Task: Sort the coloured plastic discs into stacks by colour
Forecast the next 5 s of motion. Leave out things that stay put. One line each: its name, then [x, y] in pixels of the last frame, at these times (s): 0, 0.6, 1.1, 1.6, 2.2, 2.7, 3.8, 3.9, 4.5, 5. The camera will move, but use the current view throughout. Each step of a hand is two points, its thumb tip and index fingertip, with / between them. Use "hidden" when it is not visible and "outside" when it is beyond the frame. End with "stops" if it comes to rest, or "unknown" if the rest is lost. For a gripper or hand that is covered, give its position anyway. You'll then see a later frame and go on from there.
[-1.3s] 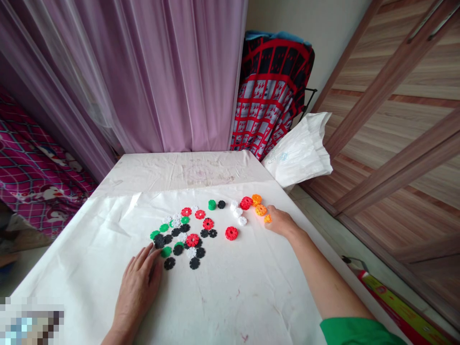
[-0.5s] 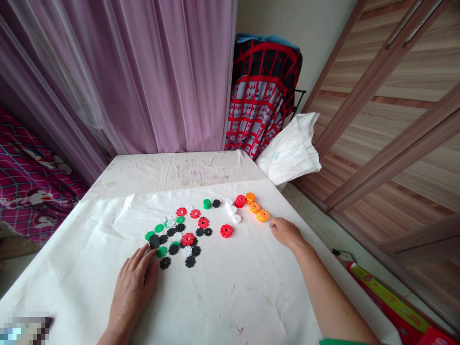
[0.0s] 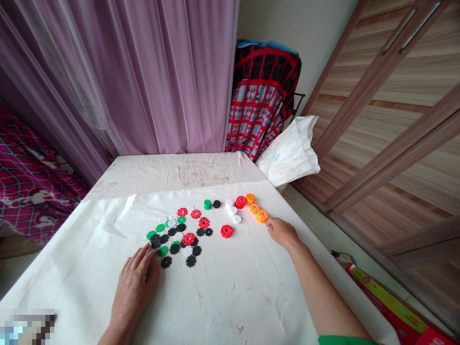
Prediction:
red plastic disc: [189, 239] [189, 239] [189, 239] [189, 239] [189, 239] [188, 234] [230, 224] [230, 228] hidden hidden
left hand: [155, 263]/[156, 252] [156, 262]/[157, 251] [160, 261]/[159, 248] [190, 269]/[193, 255] [204, 270]/[200, 247] [141, 226]/[142, 219] [129, 222]/[132, 220] stops
right hand: [272, 227]/[266, 227] [271, 228]/[265, 226] [244, 242]/[237, 242] [239, 242]/[233, 242] [239, 243]/[232, 243] [192, 238]/[190, 236] [229, 229]/[227, 214] [231, 232]/[228, 217] [222, 227]/[219, 220] [203, 225]/[206, 218]

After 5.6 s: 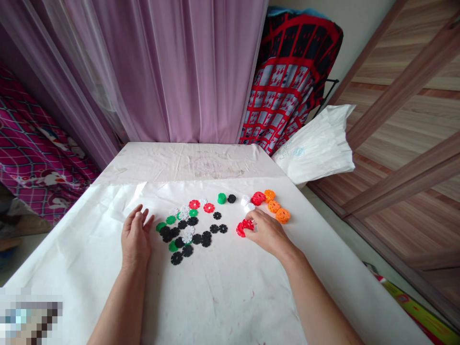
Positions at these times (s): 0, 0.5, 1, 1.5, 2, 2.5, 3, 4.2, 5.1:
stack of red discs: [241, 231] [241, 231] [241, 231] [241, 231] [241, 231] [241, 231] hidden [243, 229] [269, 224]
red plastic disc: [208, 207] [208, 207] [207, 207] [243, 221] hidden hidden hidden hidden hidden
right hand: [248, 229]/[247, 224] [244, 223]/[239, 219] [207, 211]/[208, 205] [243, 226]/[242, 216] [241, 233]/[241, 220] [236, 220]/[235, 213] [195, 209]/[191, 206] [246, 237]/[243, 212] [267, 226]/[276, 211]

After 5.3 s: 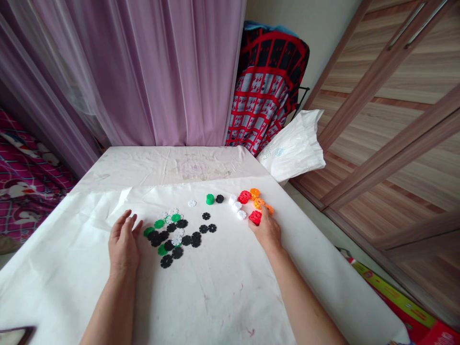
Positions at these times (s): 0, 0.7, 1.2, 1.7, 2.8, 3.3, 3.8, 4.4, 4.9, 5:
stack of red discs: [255, 218] [254, 216] [249, 209] stops
pile of black, green and white discs: [170, 237] [170, 237] [170, 237] [170, 237] [184, 238] [188, 233] [181, 229] [177, 228] stops
black plastic disc: [212, 228] [212, 228] [212, 228] [212, 228] [212, 228] [212, 228] [212, 228] [210, 229] [215, 220] [216, 218]
left hand: [131, 217]/[131, 214] [131, 217]/[131, 214] [131, 217]/[131, 215] [137, 220]/[141, 212] [200, 263]/[188, 235] [205, 252]/[195, 226] [162, 229]/[156, 216] [142, 219]/[137, 212] stops
right hand: [252, 220]/[260, 207] [262, 230]/[255, 226] [256, 221]/[250, 217] [256, 225]/[249, 223] [227, 238]/[218, 237] [220, 229]/[213, 229] [220, 232]/[213, 232] [212, 235]/[210, 225] [219, 222]/[214, 222] [218, 222]/[216, 216]

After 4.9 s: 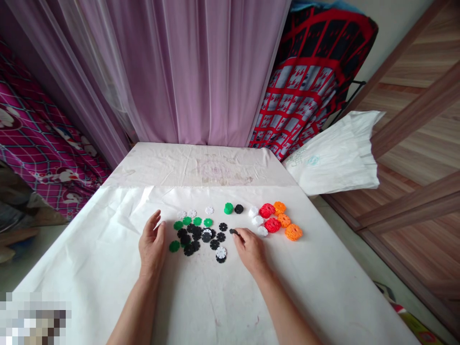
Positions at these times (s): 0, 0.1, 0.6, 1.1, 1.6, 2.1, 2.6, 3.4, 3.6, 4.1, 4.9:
black plastic disc: [233, 231] [234, 229] [236, 226] [225, 226] [237, 225] [239, 221] [239, 222] hidden hidden hidden hidden
black plastic disc: [223, 226] [223, 226] [223, 226] [224, 227] [236, 226] [239, 223] hidden hidden hidden hidden hidden
black plastic disc: [221, 237] [221, 237] [221, 237] [221, 237] [221, 237] [221, 237] [220, 237] [239, 222] stops
white plastic disc: [221, 252] [221, 252] [221, 252] [221, 252] [221, 252] [221, 252] [221, 252] [221, 252] [221, 252] [221, 252] [222, 237]
black plastic disc: [221, 258] [221, 258] [221, 258] [221, 258] [221, 258] [221, 258] [221, 258] [221, 258] [221, 258] [221, 258] [223, 240]
right hand: [236, 235]/[232, 232] [236, 233]/[234, 226] [236, 230]/[232, 224] [225, 230]/[220, 220] [238, 229]/[240, 215] [240, 225]/[238, 215] [226, 244]/[218, 241] [240, 226]/[244, 217] [240, 226]/[243, 217] [240, 225]/[242, 218] [224, 241]/[222, 236]

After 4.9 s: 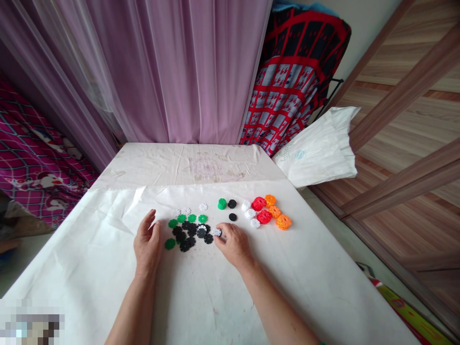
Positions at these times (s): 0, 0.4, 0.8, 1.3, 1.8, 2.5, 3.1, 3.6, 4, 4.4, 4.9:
white plastic disc: [216, 232] [218, 231] [217, 219] stops
black plastic disc: [218, 235] [219, 234] [217, 234] [217, 236] [219, 236] [222, 233] [233, 216] [233, 216] [233, 216] [233, 216] hidden
black plastic disc: [208, 239] [208, 239] [208, 239] [208, 239] [208, 239] [208, 239] [208, 239] [208, 239] [208, 239] [216, 231] [233, 216]
right hand: [219, 236]/[216, 231] [219, 234]/[218, 227] [222, 223]/[217, 220] [219, 242]/[213, 235] [220, 241]/[218, 227] [223, 235]/[225, 222] [233, 219]/[236, 211] [229, 223]/[229, 226] [210, 244]/[209, 237] [219, 234]/[220, 229] [233, 218]/[236, 216]

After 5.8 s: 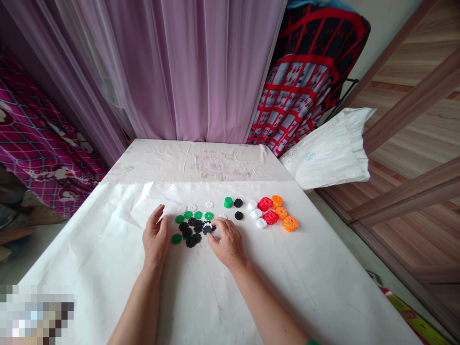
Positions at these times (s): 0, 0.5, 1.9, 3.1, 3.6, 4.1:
black plastic disc: [207, 229] [210, 229] [222, 226] [239, 215] stops
white plastic disc: [208, 225] [208, 225] [208, 225] [204, 231] [207, 238] hidden
right hand: [213, 233]/[211, 225] [210, 232]/[210, 225] [225, 229]/[224, 222] [205, 235]/[202, 229] [213, 237]/[207, 235] [209, 232]/[211, 223]

